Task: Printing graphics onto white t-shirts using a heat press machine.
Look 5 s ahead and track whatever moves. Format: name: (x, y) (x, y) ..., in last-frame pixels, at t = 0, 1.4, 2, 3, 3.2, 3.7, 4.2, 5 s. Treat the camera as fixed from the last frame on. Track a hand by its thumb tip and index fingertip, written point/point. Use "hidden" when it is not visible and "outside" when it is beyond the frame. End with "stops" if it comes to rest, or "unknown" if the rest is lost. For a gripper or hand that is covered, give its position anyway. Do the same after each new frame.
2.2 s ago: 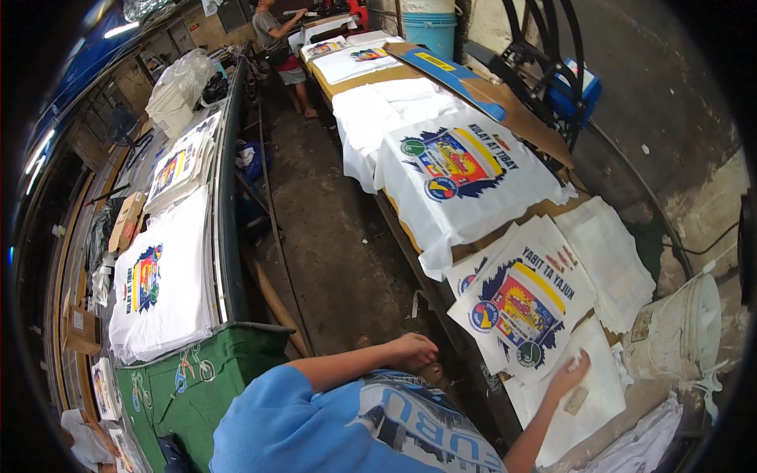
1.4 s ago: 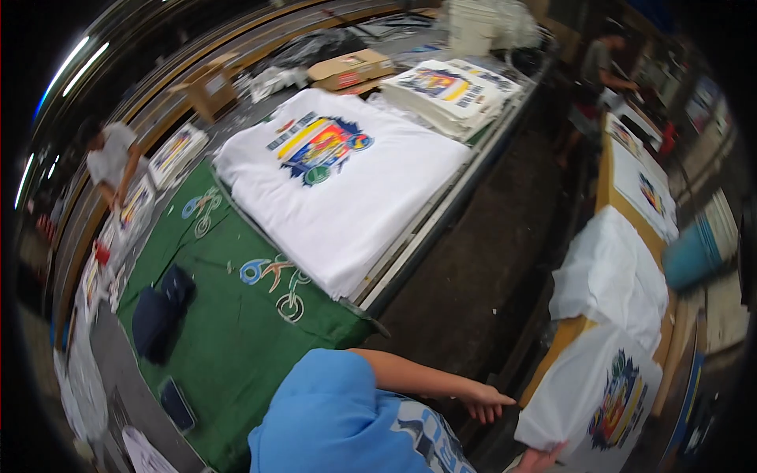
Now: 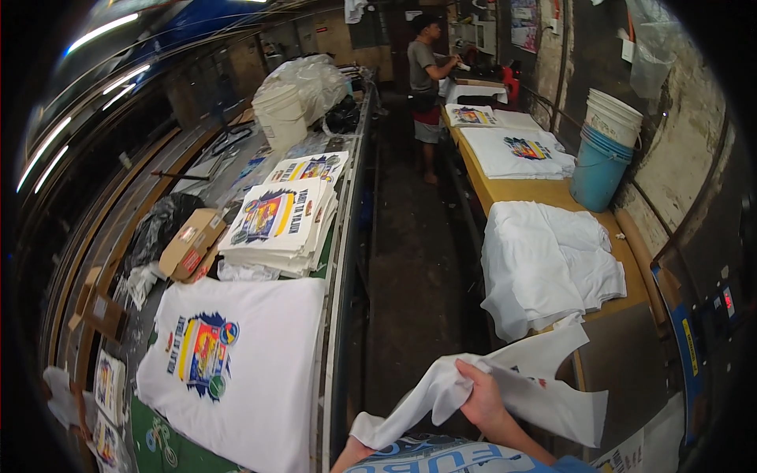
white printed t-shirt: (497, 384) (459, 140) (529, 137) (516, 170) (516, 169) (514, 170) (513, 166) (522, 166)
left hand: (364, 408)/(387, 408) (388, 124)/(392, 127) (495, 115)/(499, 119) (491, 158)/(494, 160) (496, 157)/(497, 156) (502, 160)/(506, 163) (491, 156)/(494, 160) (499, 156)/(502, 156)
right hand: (468, 361)/(459, 358) (519, 144)/(520, 145) (563, 143)/(569, 150) (526, 210)/(527, 219) (525, 214)/(527, 224) (524, 224)/(525, 234) (543, 181)/(546, 180) (518, 182)/(531, 181)

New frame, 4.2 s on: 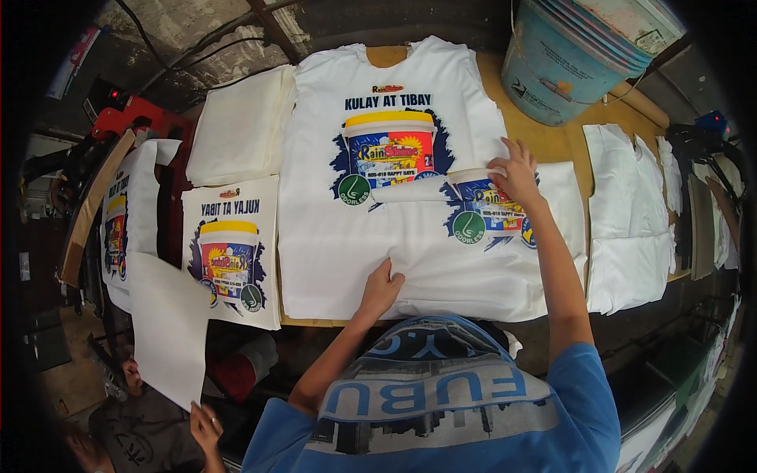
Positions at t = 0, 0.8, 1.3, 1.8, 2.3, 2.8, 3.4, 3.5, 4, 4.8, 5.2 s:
white printed t-shirt: (479, 242) (484, 220) (489, 218) stops
left hand: (399, 274)/(398, 263) (394, 249)/(385, 238) (412, 272)/(423, 248) (409, 266)/(404, 235) stops
right hand: (496, 173)/(493, 162) (492, 232)/(492, 201) (488, 233)/(489, 198) (485, 230)/(488, 197) (482, 233)/(485, 197) (483, 233)/(486, 197) (483, 221)/(485, 192) (482, 203)/(485, 173) (479, 186)/(485, 148) (565, 265)/(572, 265) (566, 264)/(572, 263)

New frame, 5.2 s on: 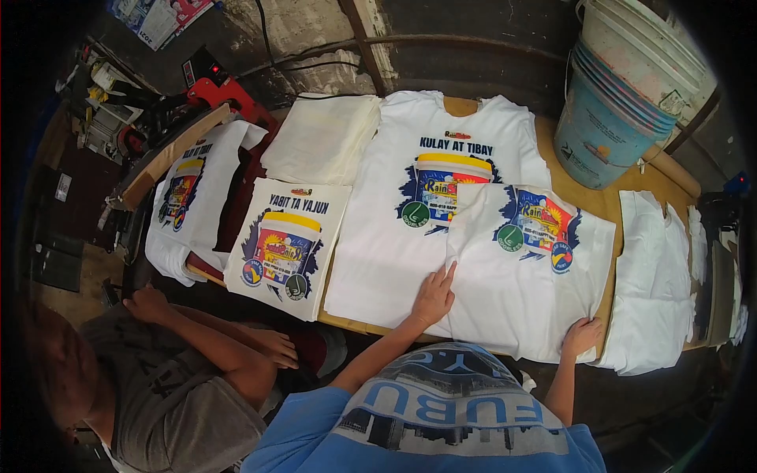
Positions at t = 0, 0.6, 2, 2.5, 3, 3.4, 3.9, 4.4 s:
white printed t-shirt: (530, 266) (522, 262) outside outside hidden hidden hidden outside
left hand: (449, 291)/(454, 262) (441, 289)/(447, 260) (702, 372)/(705, 360) unknown

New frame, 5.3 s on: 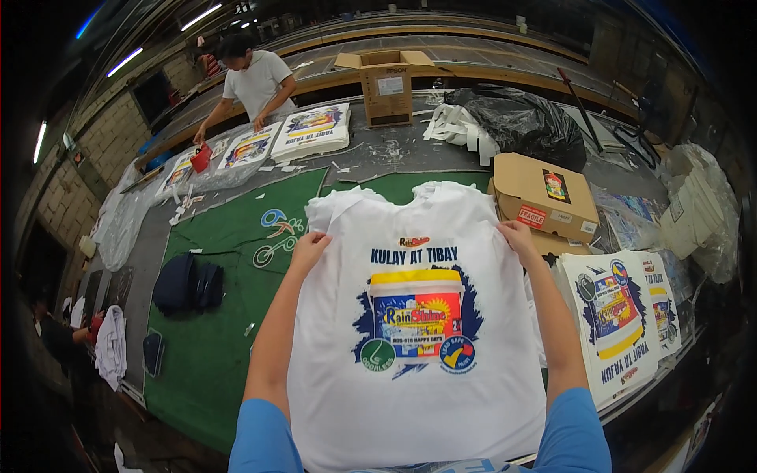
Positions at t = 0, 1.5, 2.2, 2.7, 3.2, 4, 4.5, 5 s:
white printed t-shirt: (416, 325) (453, 296) (453, 296) (453, 296) (453, 296) (453, 296) (427, 308) (425, 325)
left hand: (327, 238)/(322, 235) (538, 412)/(563, 404) (561, 430)/(582, 408) (558, 426)/(582, 405) (493, 459)/(522, 447) (418, 468)/(439, 464) (318, 441)/(322, 432) (313, 449)/(314, 445)
right hand: (494, 228)/(497, 230) outside unknown

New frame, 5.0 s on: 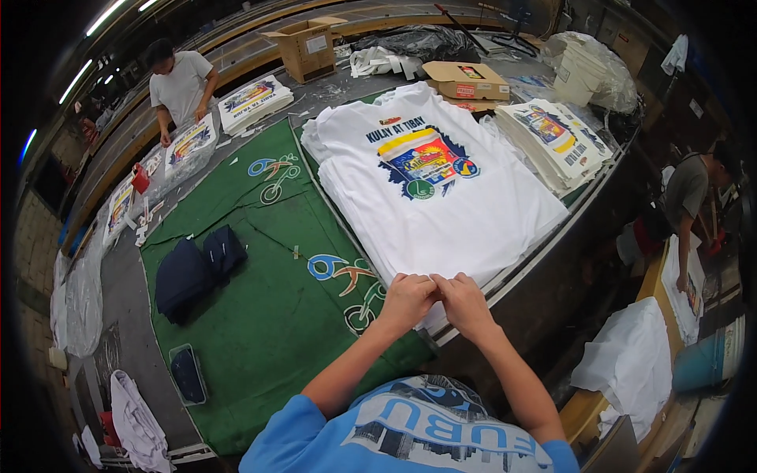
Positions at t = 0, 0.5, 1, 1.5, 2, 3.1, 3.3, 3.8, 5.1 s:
white printed t-shirt: (432, 183) (430, 182) (432, 183) (413, 147) (412, 135) (408, 135) (408, 132) (412, 151) (447, 151)
left hand: (436, 294)/(433, 291) (399, 274)/(417, 279) (401, 274)/(427, 281) (427, 291)/(429, 295) (412, 295)/(415, 298) (416, 306)/(402, 304) (420, 300)/(413, 311) (432, 270)/(426, 284) (439, 319)/(440, 318)
right hand: (445, 300)/(439, 282) (456, 264)/(452, 259) (459, 245)/(459, 245) (496, 130)/(490, 124) (501, 115)/(493, 107) (503, 128)/(490, 114) (501, 128)/(490, 120) (492, 173)/(483, 165) (501, 73)/(500, 73)

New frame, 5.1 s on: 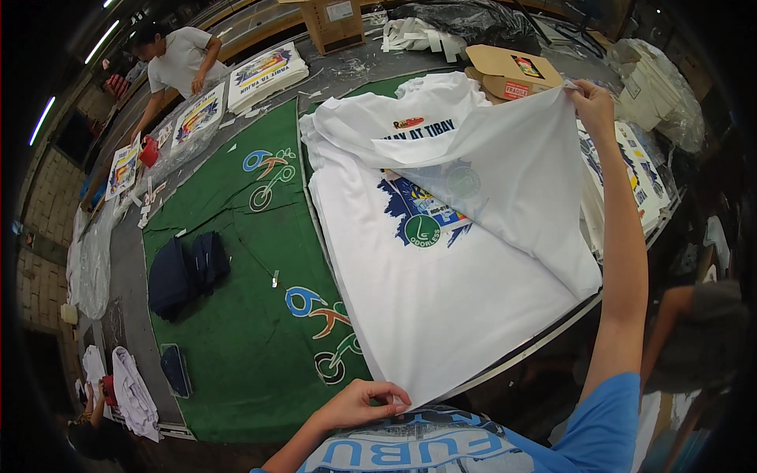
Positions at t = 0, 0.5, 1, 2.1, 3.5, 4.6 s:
white printed t-shirt: (485, 160) (439, 217) (427, 238) (435, 189) (483, 179) (476, 143)
left hand: (401, 408)/(406, 403) (415, 403)/(420, 397) (408, 349)/(416, 339) (400, 389)/(403, 386) (427, 290)/(442, 276) (397, 400)/(402, 395)
right hand: (567, 88)/(565, 86) (452, 356)/(445, 331) (499, 297)/(483, 278) (556, 155)/(536, 139) (565, 127)/(547, 98) (559, 64)/(560, 60)

